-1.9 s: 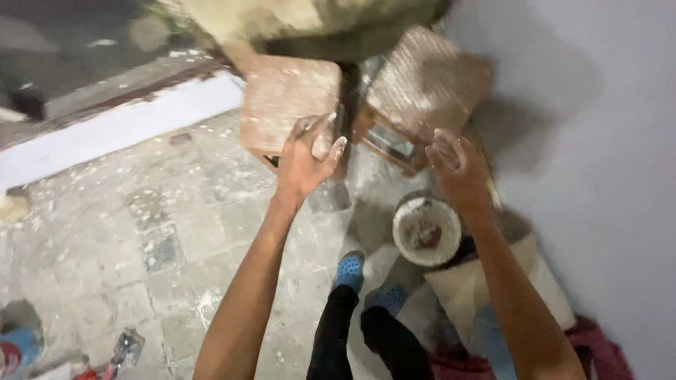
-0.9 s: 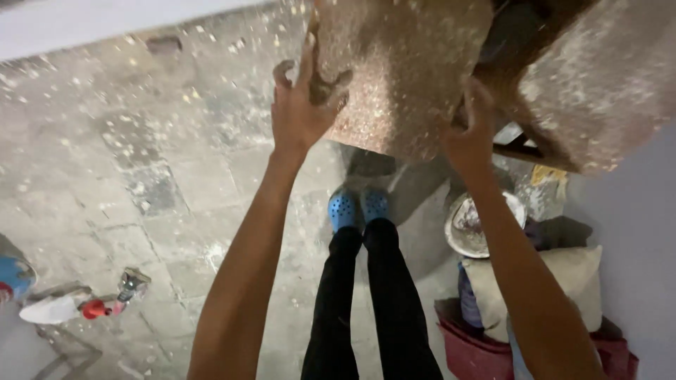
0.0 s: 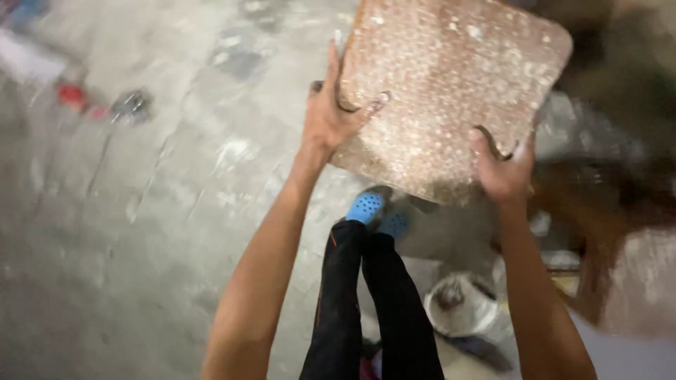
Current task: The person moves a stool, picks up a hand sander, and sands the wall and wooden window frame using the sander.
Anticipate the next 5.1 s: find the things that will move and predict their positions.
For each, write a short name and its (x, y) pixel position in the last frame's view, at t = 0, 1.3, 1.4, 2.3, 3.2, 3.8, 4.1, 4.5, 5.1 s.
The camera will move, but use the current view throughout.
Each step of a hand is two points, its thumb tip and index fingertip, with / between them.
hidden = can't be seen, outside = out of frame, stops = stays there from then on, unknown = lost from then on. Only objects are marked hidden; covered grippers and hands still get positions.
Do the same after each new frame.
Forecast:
brown plastic stool with woven-pattern seat: (449, 97) (24, 355) (14, 348) outside (81, 153) (162, 117) (23, 286) stops
left hand: (382, 106)/(327, 43) outside outside outside outside (69, 178)/outside (87, 178)/(11, 166) (140, 168)/(106, 141) (190, 134)/(148, 96)
right hand: (475, 135)/(508, 107) outside outside outside outside (139, 134)/(148, 81) (170, 137)/(169, 94) (201, 134)/(207, 114) (212, 91)/(230, 84)

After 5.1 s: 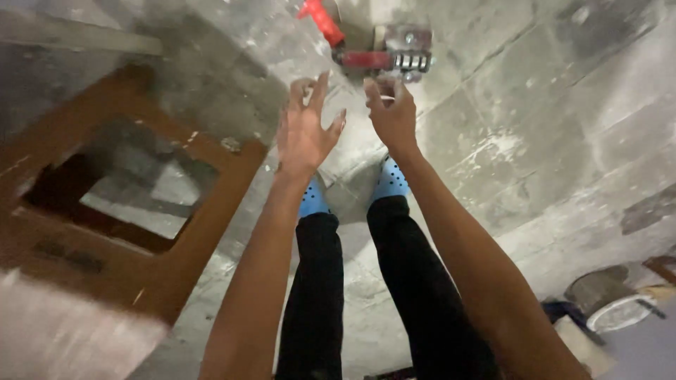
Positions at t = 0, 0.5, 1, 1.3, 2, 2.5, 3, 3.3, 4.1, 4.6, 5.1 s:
hand sander with red handle: (399, 57) (512, 75) (374, 82) outside hidden hidden hidden hidden hidden hidden hidden
left hand: (343, 117)/(326, 72) (421, 115)/(426, 57) (173, 225)/(104, 134) unknown
right hand: (369, 83)/(377, 82) (459, 58)/(457, 67) (344, 178)/(351, 167) (9, 295)/(20, 256) unknown

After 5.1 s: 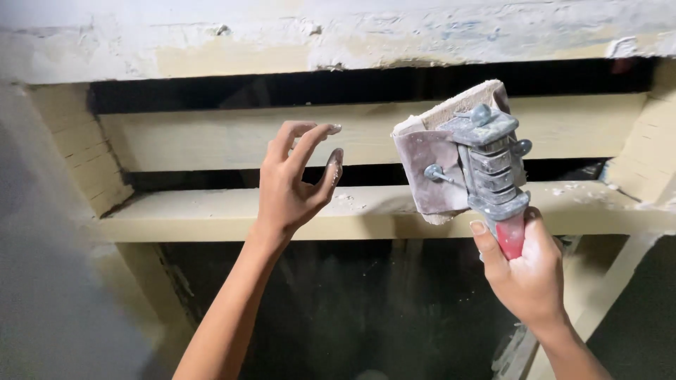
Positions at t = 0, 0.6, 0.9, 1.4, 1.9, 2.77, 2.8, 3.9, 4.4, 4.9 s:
hand sander with red handle: (473, 161) (666, 86) (590, 47) (643, 71) (605, 75) (636, 73) (612, 73) (632, 92) (673, 102) outside
left hand: (336, 155)/(332, 126) (423, 125)/(427, 90) (443, 102)/(446, 69) (450, 103)/(453, 69) (467, 96)/(470, 56) (460, 76)/(459, 33) (460, 73)/(458, 29) (561, 72)/(564, 28) (632, 76)/(635, 33) (620, 73)/(627, 29)
right hand: (476, 226)/(499, 218) (639, 147)/(671, 171) (566, 113)/(602, 122) (603, 121)/(616, 136) (565, 129)/(582, 143) (583, 125)/(603, 135) (566, 130)/(588, 140) (619, 155)/(657, 152) (663, 166)/outside outside

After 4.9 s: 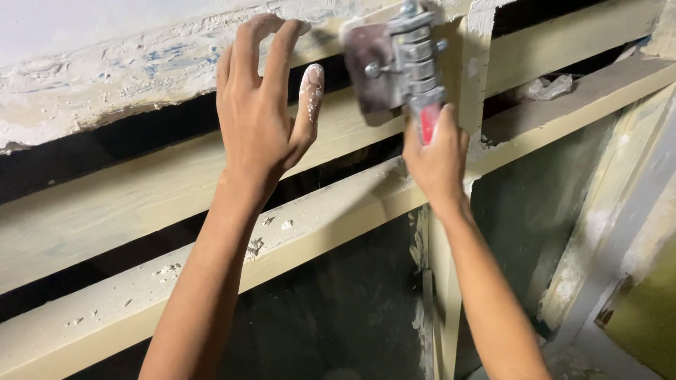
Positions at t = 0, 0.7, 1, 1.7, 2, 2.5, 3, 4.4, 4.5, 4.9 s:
hand sander with red handle: (399, 65) (445, 47) (451, 42) (417, 61) (494, 25) (504, 34) (475, 47) (474, 37) (439, 69) (460, 42)
left hand: (310, 75)/(294, 34) (333, 73)/(310, 34) (325, 71)/(303, 25) (332, 64)/(321, 5) (334, 63)/(316, 14) (344, 53)/outside (348, 43)/(336, 2) (372, 60)/(363, 4) (362, 64)/(358, 8) (353, 76)/(345, 29)
right hand: (410, 119)/(433, 110) (431, 99)/(455, 96) (441, 89)/(464, 90) (420, 109)/(437, 113) (479, 58)/(485, 71) (487, 72)/(498, 80) (469, 78)/(481, 92) (467, 79)/(487, 85) (439, 112)/(468, 111) (453, 85)/(470, 92)

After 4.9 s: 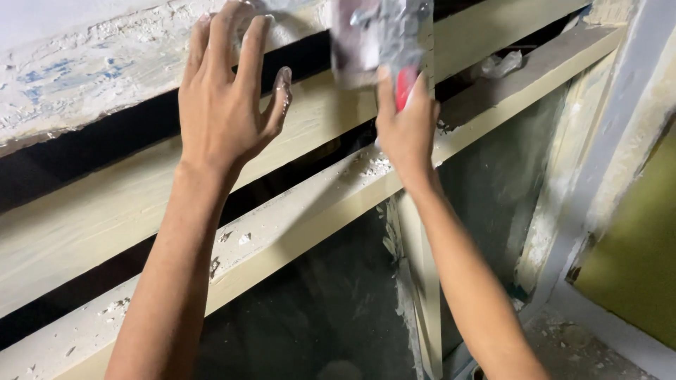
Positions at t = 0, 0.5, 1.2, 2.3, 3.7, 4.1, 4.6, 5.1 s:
hand sander with red handle: (382, 34) (349, 57) (330, 94) (380, 54) (369, 42) (373, 41) (306, 68) (308, 45)
left hand: (274, 76)/(255, 28) (239, 85)/(222, 36) (193, 90)/(161, 40) (260, 72)/(234, 13) (258, 66)/outside (236, 84)/(196, 25) (173, 96)/(128, 41) (149, 97)/(104, 44)
right hand: (380, 77)/(400, 83) (359, 106)/(378, 107) (354, 149)/(380, 131) (433, 77)/(431, 61) (392, 88)/(392, 106) (377, 90)/(375, 106) (320, 123)/(337, 123) (326, 96)/(342, 103)

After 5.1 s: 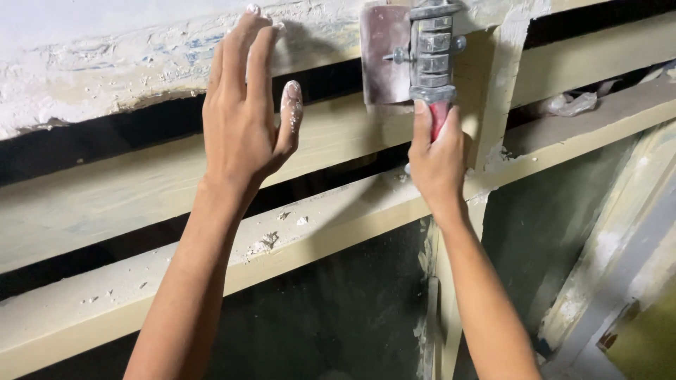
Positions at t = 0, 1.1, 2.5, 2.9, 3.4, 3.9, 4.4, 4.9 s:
hand sander with red handle: (416, 55) (455, 54) (380, 75) (385, 70) (422, 58) (447, 45) (388, 65) (305, 75)
left hand: (286, 83)/(268, 34) (287, 91)/(263, 44) (295, 86)/(276, 36) (311, 81)/(289, 37) (303, 93)/(284, 47) (269, 95)/(243, 50) (170, 101)/(131, 60) (136, 102)/(95, 59)
right hand: (424, 104)/(433, 114) (443, 104)/(448, 112) (390, 121)/(404, 130) (394, 120)/(408, 129) (425, 102)/(435, 114) (435, 84)/(438, 96) (365, 114)/(387, 114) (302, 128)/(329, 123)

